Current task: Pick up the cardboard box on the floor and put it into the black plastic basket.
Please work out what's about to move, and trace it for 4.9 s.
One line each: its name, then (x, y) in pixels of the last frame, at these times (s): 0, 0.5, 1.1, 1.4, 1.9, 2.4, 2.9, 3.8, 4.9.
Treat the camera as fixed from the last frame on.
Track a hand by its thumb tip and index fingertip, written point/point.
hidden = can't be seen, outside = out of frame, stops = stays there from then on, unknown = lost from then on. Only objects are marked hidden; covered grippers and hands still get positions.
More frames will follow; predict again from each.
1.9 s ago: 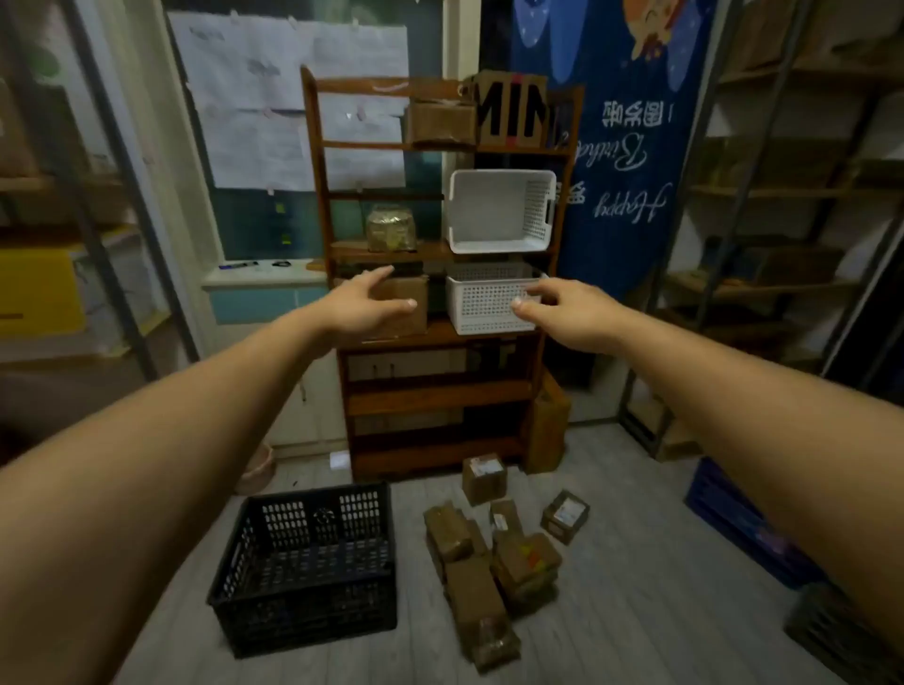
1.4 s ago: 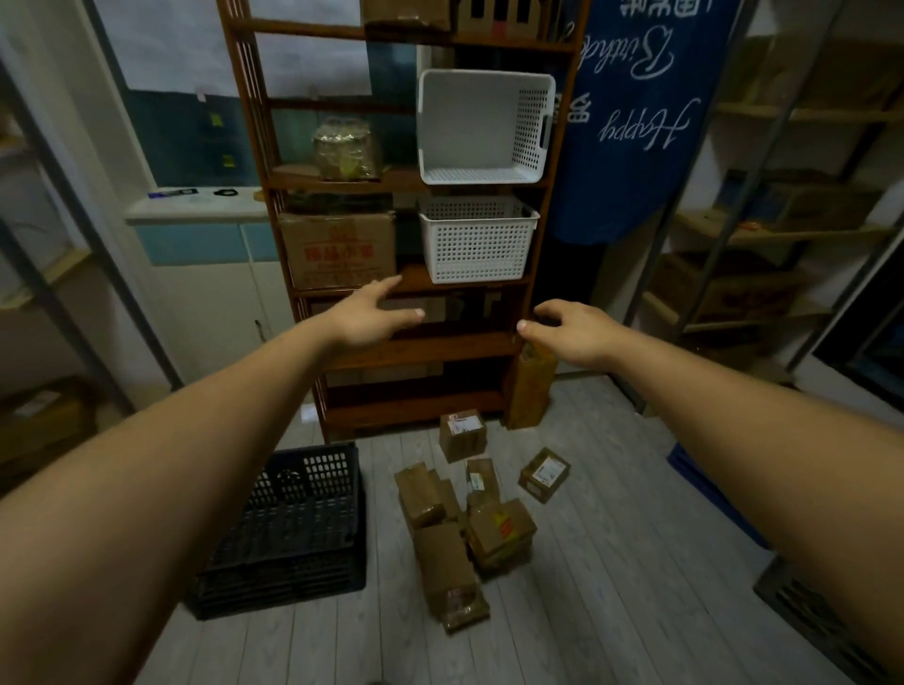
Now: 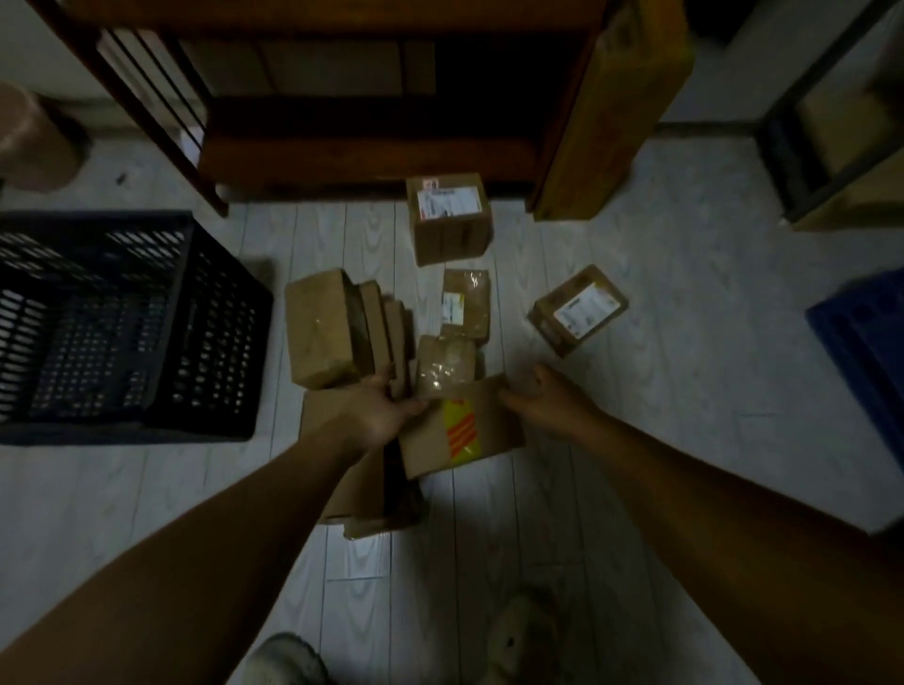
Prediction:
cardboard box with yellow and red tape: (460, 428) (465, 471) (282, 328) hidden hidden hidden hidden (58, 279) (60, 301)
left hand: (427, 398)/(412, 362) (446, 452)/(444, 445) outside unknown
right hand: (494, 384)/(518, 363) (484, 456)/(507, 439) (234, 339)/(402, 215) unknown

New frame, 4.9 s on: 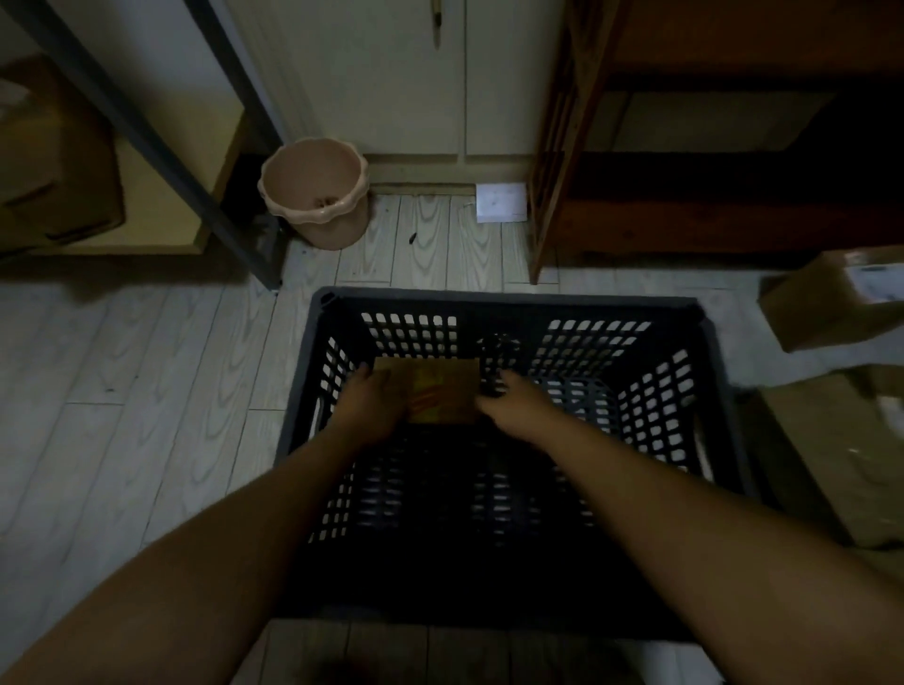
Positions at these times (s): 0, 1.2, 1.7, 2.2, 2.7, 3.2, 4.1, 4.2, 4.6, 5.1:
flat plain cardboard box: outside outside outside outside outside (867, 664) hidden hidden hidden hidden

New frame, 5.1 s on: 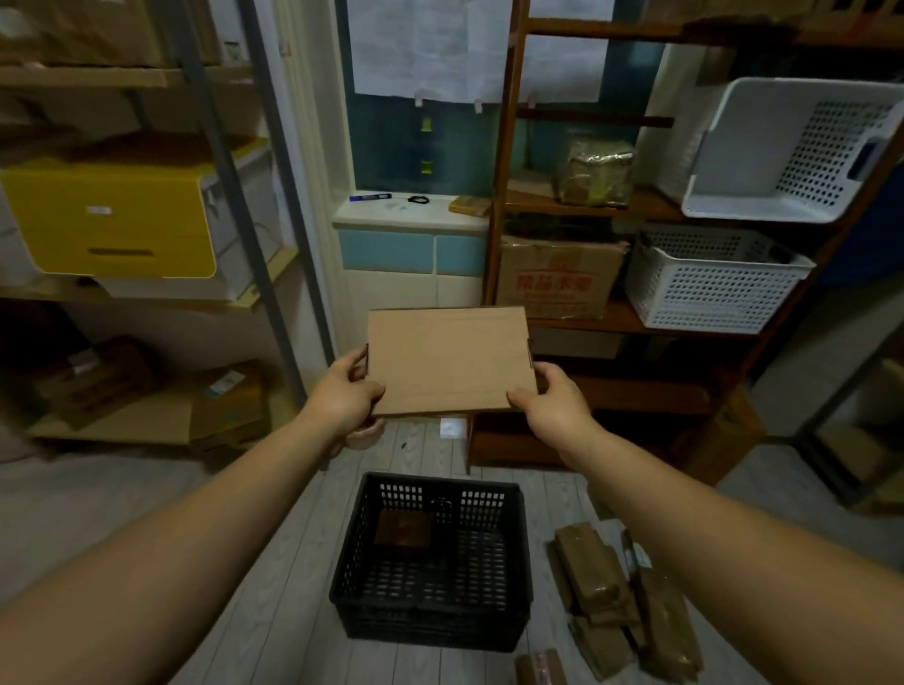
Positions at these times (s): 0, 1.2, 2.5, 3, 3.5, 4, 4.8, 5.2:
flat plain cardboard box: (449, 360) (464, 517) (460, 542) stops
left hand: (379, 384)/(363, 344) (436, 529)/(433, 514) (437, 558)/(441, 546) (421, 524)/(418, 504) (471, 459)/(465, 437) (601, 497)/(591, 445) outside outside/(880, 529)
right hand: (510, 386)/(528, 360) (481, 533)/(492, 520) (472, 561)/(483, 551) (477, 519)/(483, 522) (562, 465)/(581, 461) (775, 558)/(807, 527) outside outside

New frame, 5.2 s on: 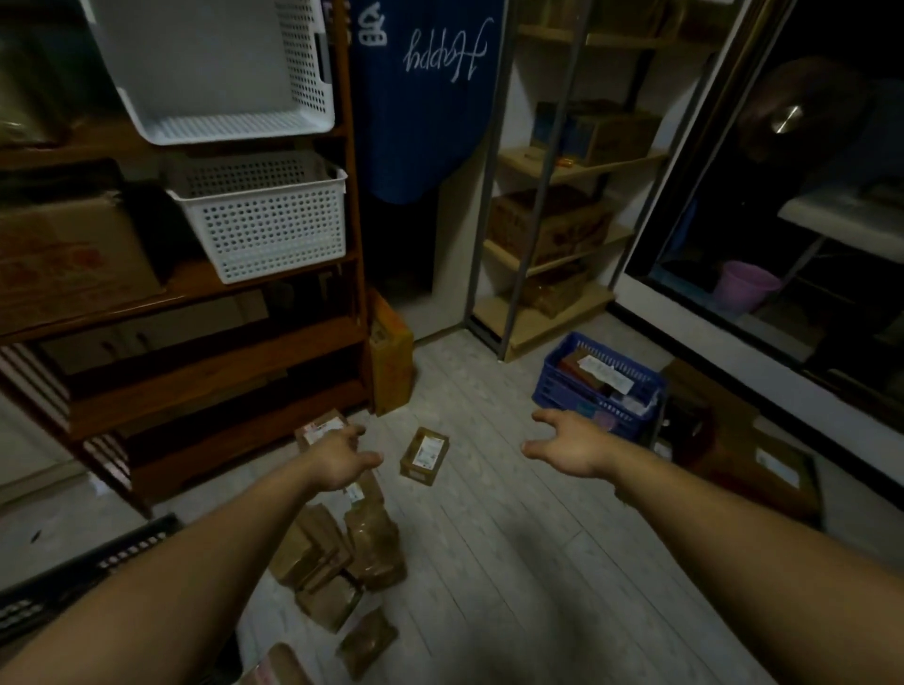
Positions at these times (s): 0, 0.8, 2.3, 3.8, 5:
crumpled box wrapped in clear tape: (374, 544) (374, 544) (319, 432) outside outside
left hand: (381, 453)/(365, 427) (378, 515)/(367, 514) (296, 442)/(288, 414) unknown
right hand: (517, 443)/(532, 410) (414, 476)/(417, 463) (328, 410)/(348, 379) outside outside

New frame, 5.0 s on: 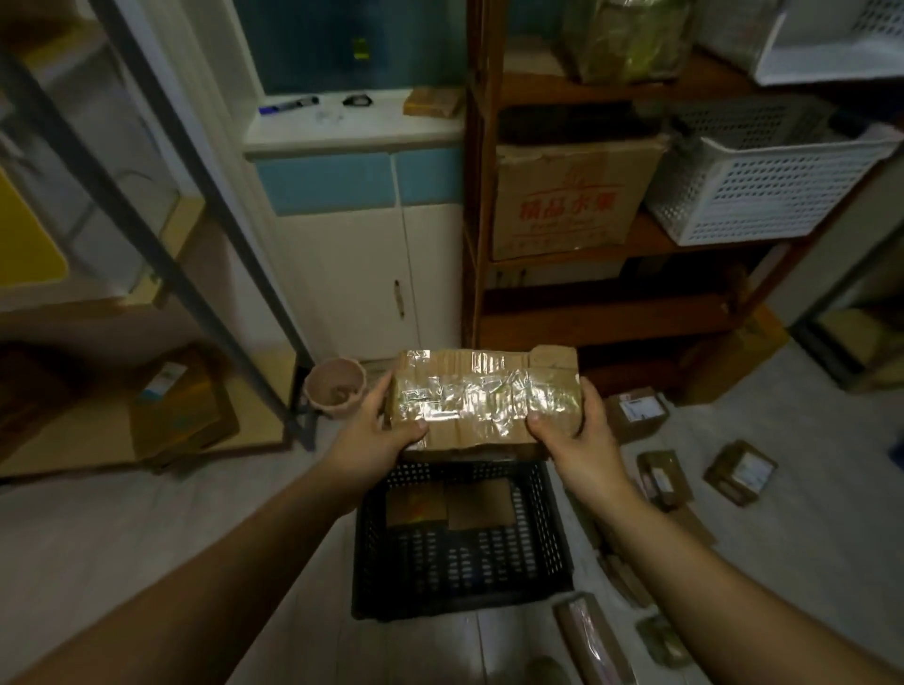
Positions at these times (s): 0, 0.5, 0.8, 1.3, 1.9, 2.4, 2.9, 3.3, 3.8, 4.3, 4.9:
crumpled box wrapped in clear tape: (486, 400) (476, 486) (480, 494) (484, 492) stops
left hand: (424, 423)/(394, 366) (453, 502)/(439, 471) (465, 506)/(461, 488) (469, 511)/(456, 486) (462, 513)/(449, 488) (492, 487)/(481, 476) (630, 540)/(589, 475) (771, 552)/(716, 473) (806, 488)/(731, 449) (645, 495)/(619, 480) (630, 526)/(602, 508)
right hand: (530, 415)/(561, 371) (492, 494)/(515, 466) (493, 499)/(513, 478) (496, 496)/(515, 478) (495, 504)/(511, 487) (553, 476)/(563, 460) (767, 556)/(785, 516) outside outside/(903, 474) (690, 488)/(688, 484) (637, 526)/(640, 515)

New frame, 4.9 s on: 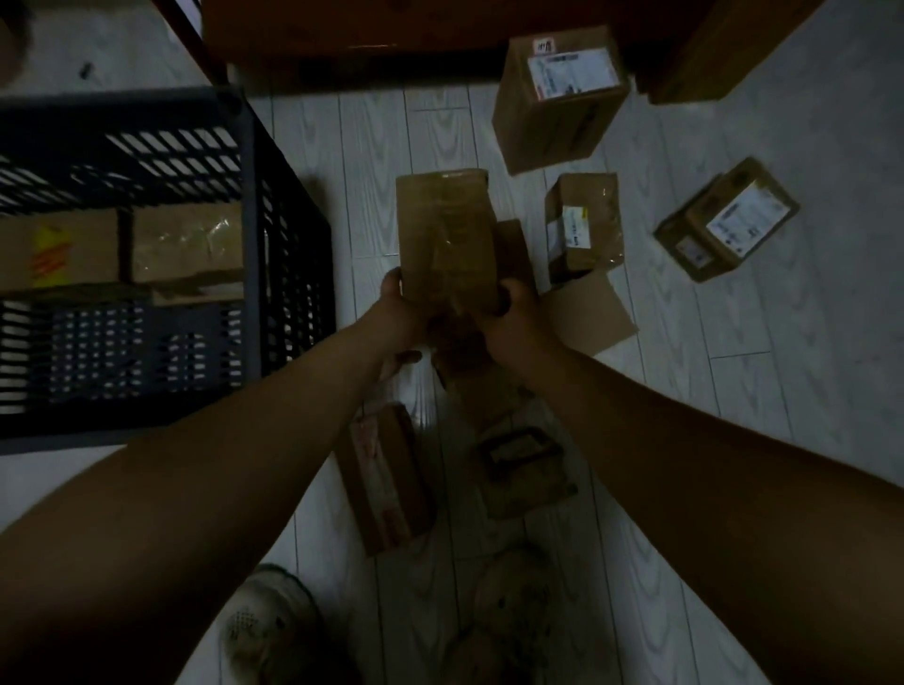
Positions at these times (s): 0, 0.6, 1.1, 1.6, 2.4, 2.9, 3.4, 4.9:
oblong taped cardboard box: (446, 243) hidden hidden hidden hidden hidden outside outside

